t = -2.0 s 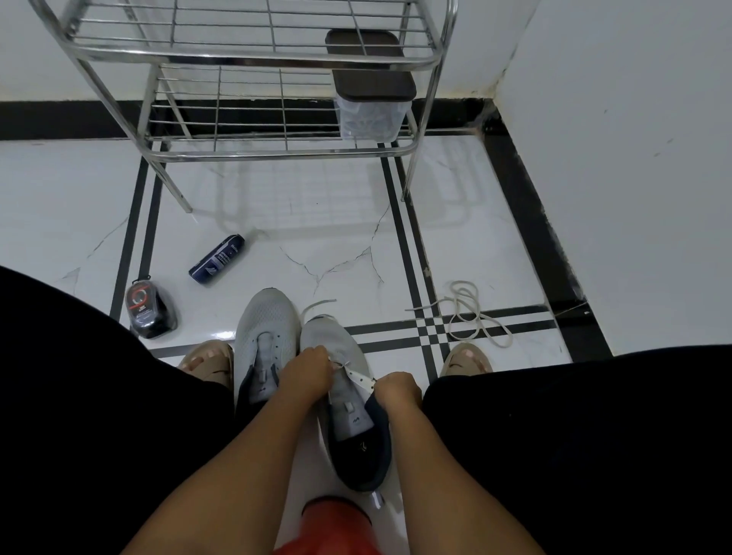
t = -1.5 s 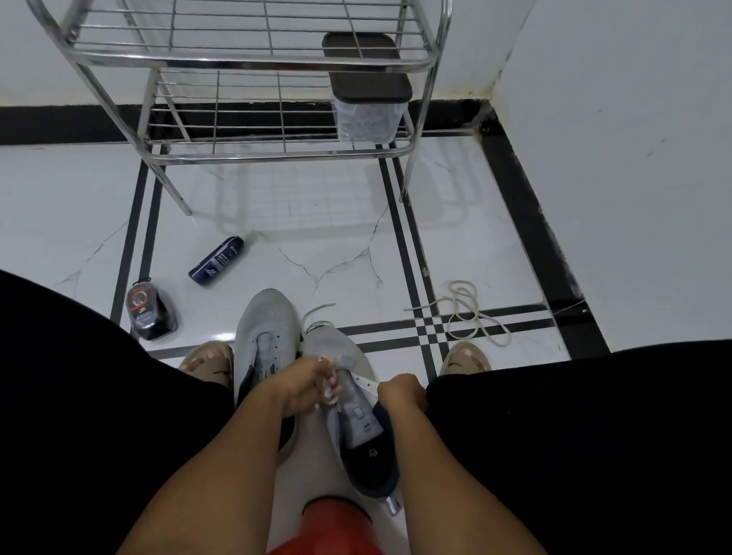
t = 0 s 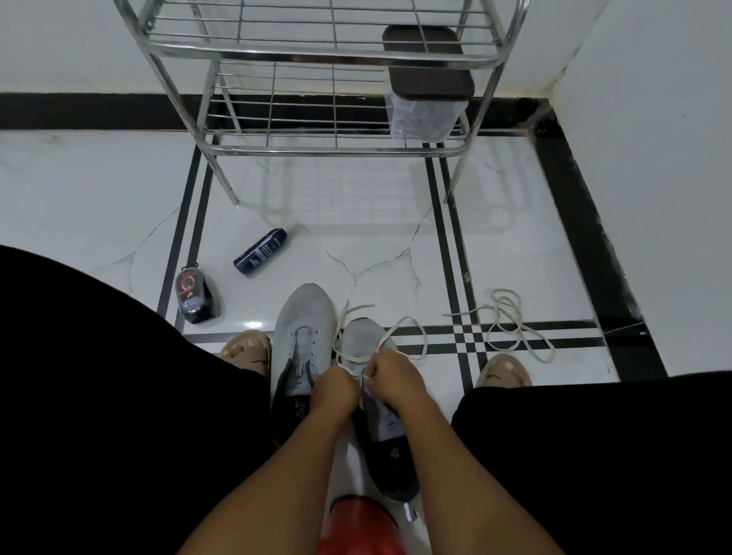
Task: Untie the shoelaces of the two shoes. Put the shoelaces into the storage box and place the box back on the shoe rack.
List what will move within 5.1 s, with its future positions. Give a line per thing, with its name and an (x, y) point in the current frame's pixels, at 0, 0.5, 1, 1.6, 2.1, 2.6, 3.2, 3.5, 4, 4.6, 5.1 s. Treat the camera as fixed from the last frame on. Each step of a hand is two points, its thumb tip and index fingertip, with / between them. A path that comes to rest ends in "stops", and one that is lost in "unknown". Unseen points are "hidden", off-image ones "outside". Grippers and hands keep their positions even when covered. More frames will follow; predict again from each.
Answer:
grey sneaker: (383, 418) (384, 411) (382, 414) (383, 410) (384, 409) (390, 417) (390, 417) (390, 417) (390, 417) (384, 415) (379, 365)
grey sneaker: (301, 360) (301, 360) (301, 360) (301, 360) (301, 360) (301, 360) (301, 360) (301, 360) (301, 360) (302, 366) (313, 351)
off-white shoelace: (377, 346) (406, 342) (379, 343) (390, 346) (399, 345) (466, 273) (422, 272) (433, 351) (487, 301) (496, 303) (496, 303)
left hand: (351, 386)/(349, 387) (357, 387)/(352, 387) (359, 390)/(354, 390) (359, 390)/(352, 391) (358, 382)/(353, 386) (427, 299)/(422, 322) (327, 240)/(336, 249) (380, 368)/(387, 378) (355, 345)/(361, 346) (282, 379)/(284, 381) (294, 377)/(295, 378)
right hand: (376, 376)/(373, 377) (463, 328)/(451, 322) (384, 366)/(386, 366) (423, 350)/(417, 352) (398, 357)/(395, 356) (489, 252)/(487, 235) (440, 251)/(426, 261) (441, 311)/(430, 327) (489, 299)/(495, 287) (408, 436)/(420, 427) (416, 380)/(414, 383)

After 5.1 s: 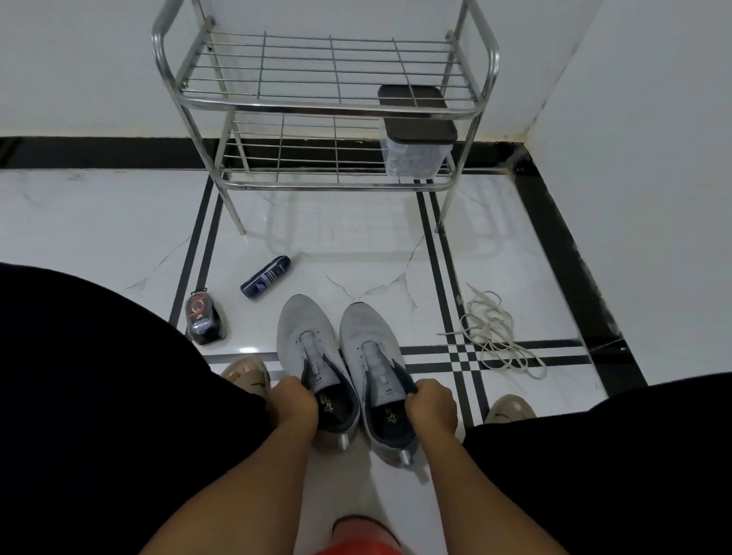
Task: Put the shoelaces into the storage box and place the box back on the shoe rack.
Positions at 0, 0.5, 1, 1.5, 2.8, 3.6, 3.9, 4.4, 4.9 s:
grey sneaker: (380, 380) (358, 328) (359, 306) stops
grey sneaker: (317, 368) (305, 333) (301, 320) stops
clear plastic storage box: (414, 155) (414, 155) (414, 155) (402, 158) (426, 305) (412, 322) (450, 323) (455, 335) (415, 308)
dark brown box lid: (416, 114) (416, 114) (416, 114) (415, 114) (466, 272) (516, 328) (532, 307) stops
white shoelace: hidden hidden hidden hidden (454, 262) (453, 286) (485, 292) (482, 302) (487, 273)
left hand: (299, 394)/(300, 395) (277, 345)/(281, 347) (354, 319)/(344, 296) (348, 325)/(344, 301) (412, 290)/(428, 291) (401, 288)/(418, 300) (424, 303)/(444, 312) (455, 299)/(442, 295) (421, 273)/(399, 281)
right hand: (415, 395)/(413, 398) (389, 345)/(383, 347) (409, 183)/(407, 172) (420, 149)/(415, 147) (493, 272)/(483, 282) (530, 360)/(543, 358) (484, 316)/(480, 317) (437, 346)/(437, 287) (459, 310)/(455, 299)

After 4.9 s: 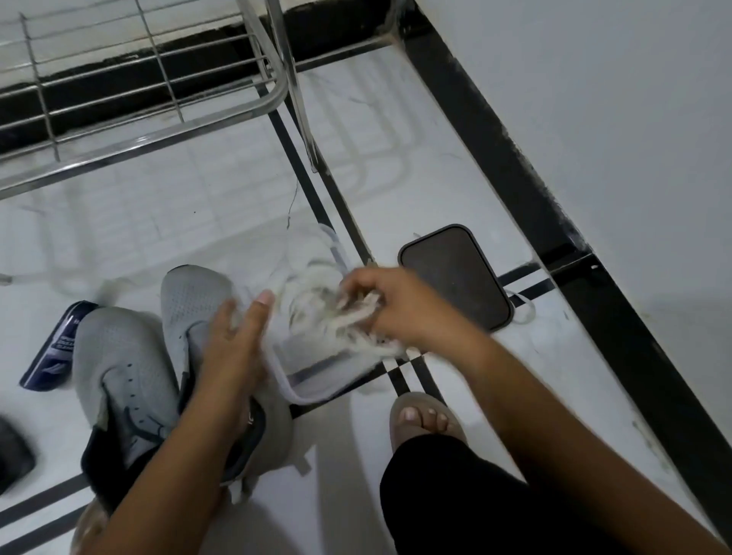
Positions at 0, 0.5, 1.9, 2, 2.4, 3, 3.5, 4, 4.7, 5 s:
off-white shoelace: (434, 271) (434, 271) (434, 271) (434, 273) (455, 321) (329, 326) (303, 315) (305, 311) hidden hidden
off-white shoelace: (445, 285) (445, 285) (445, 285) (444, 284) (477, 339) (337, 335) (312, 325) (315, 321) hidden hidden
clear plastic storage box: (300, 318) (233, 272) (313, 307) (327, 312) (345, 318) (338, 323) (305, 309) (307, 309) (406, 334) (415, 332)
dark brown box lid: (457, 278) (457, 278) (457, 278) (457, 278) (457, 278) (457, 278) (379, 327) (409, 312) (442, 309) (425, 323)
white shoelace: (332, 315) (317, 374) (338, 399) stops
left hand: (262, 289)/(257, 289) (181, 265)/(207, 264) (263, 285)/(273, 289) (281, 291)/(280, 292) (327, 287)/(294, 272) (299, 304)/(304, 300) (260, 300)/(273, 297) (264, 295)/(274, 295) (368, 287)/(399, 308) (403, 341)/(393, 307)
right hand: (350, 321)/(338, 306) (319, 370)/(321, 332) (416, 310)/(450, 268) (442, 306)/(449, 282) (439, 318)/(431, 307) (397, 265)/(385, 255) (415, 330)/(420, 327) (459, 311)/(452, 286) (498, 315)/(497, 294) (476, 323)/(488, 292)

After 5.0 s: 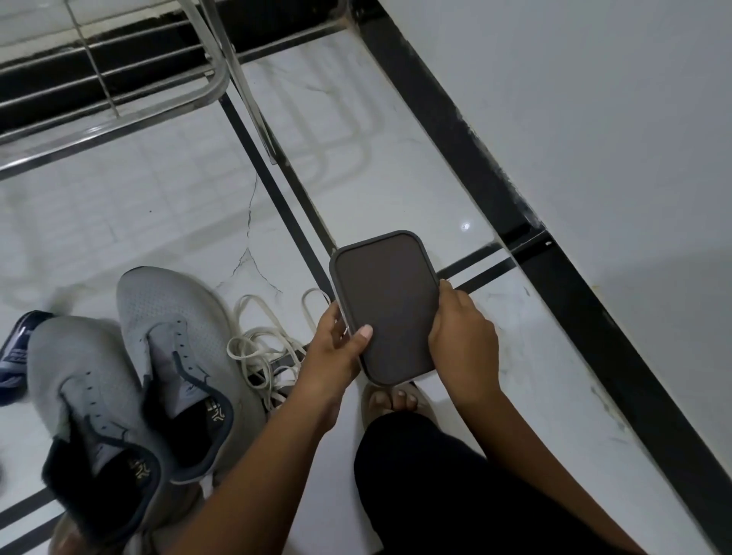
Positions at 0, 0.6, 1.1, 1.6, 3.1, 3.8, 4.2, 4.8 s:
clear plastic storage box: (377, 318) (384, 321) (392, 324) (385, 323) (263, 249) (52, 43) (91, 41) (77, 42)
dark brown box lid: (387, 308) (389, 313) (396, 316) (390, 313) (243, 210) outside outside outside
left hand: (366, 327)/(356, 295) (364, 335)/(351, 296) (344, 239)/(360, 256) (344, 277)/(322, 270) (194, 285)/(227, 267) outside outside (151, 312)/(134, 301)
right hand: (438, 305)/(449, 274) (436, 309)/(442, 289) (393, 206)/(396, 244) (416, 231)/(408, 251) (341, 236)/(315, 205) outside outside (259, 375)/(247, 341)

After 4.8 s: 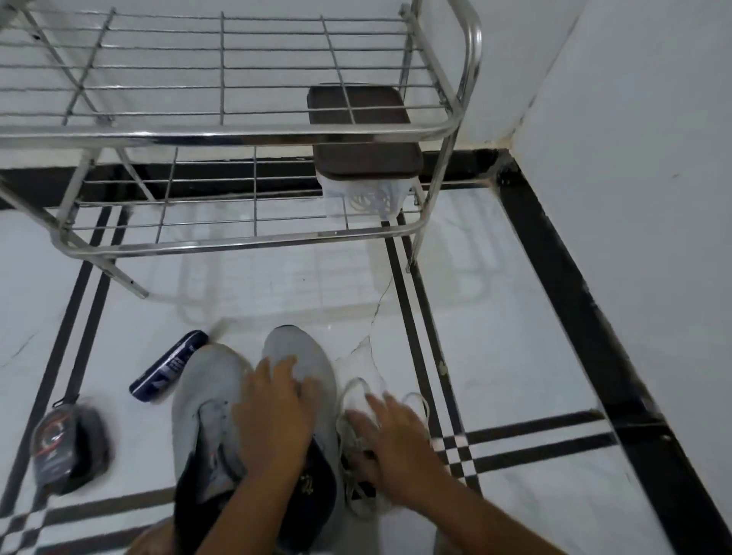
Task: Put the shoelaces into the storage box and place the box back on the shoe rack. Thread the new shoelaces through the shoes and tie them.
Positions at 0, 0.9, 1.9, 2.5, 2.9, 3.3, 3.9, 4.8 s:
grey sneaker: (212, 441) (221, 445) (251, 539) (251, 539) (251, 539) (251, 539) (251, 539) outside
white shoelace: (364, 446) (477, 434) outside (404, 477) (376, 466) (350, 516) (409, 548) (425, 523)
left hand: (308, 374)/(291, 358) (246, 463)/(217, 459) (220, 455)/(236, 404) (191, 536)/(210, 530) (180, 484)/(198, 472) (220, 489)/(235, 478) (218, 492)/(210, 491) outside/(214, 546)
right hand: (358, 464)/(353, 424) (491, 447)/(481, 434) (320, 457)/(329, 455) (466, 428)/(449, 432) (424, 432)/(410, 445) (366, 423)/(346, 425) (334, 435)/(322, 440) (402, 407)/(389, 379)

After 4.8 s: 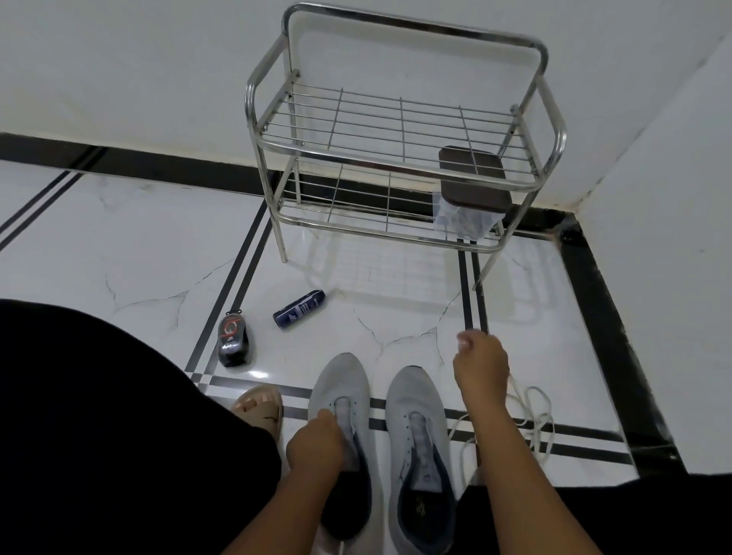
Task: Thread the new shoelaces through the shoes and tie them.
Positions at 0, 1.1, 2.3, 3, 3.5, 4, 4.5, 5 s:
white shoelace: (475, 423) (435, 414) (421, 420) (421, 427) (401, 421) (410, 418) (417, 414) (411, 408)
left hand: (338, 434)/(329, 412) (329, 417)/(336, 423) (332, 409)/(335, 411) (334, 412)/(332, 411) (228, 349)/(233, 356) (300, 406)/(300, 400) (301, 396)/(299, 377) (325, 410)/(331, 407)
right hand: (472, 350)/(464, 335) (354, 413)/(352, 423) (366, 445)/(369, 460) (374, 441)/(374, 452) (376, 445)/(380, 450) (379, 444)/(380, 451) (373, 421)/(370, 431) (361, 410)/(363, 415)

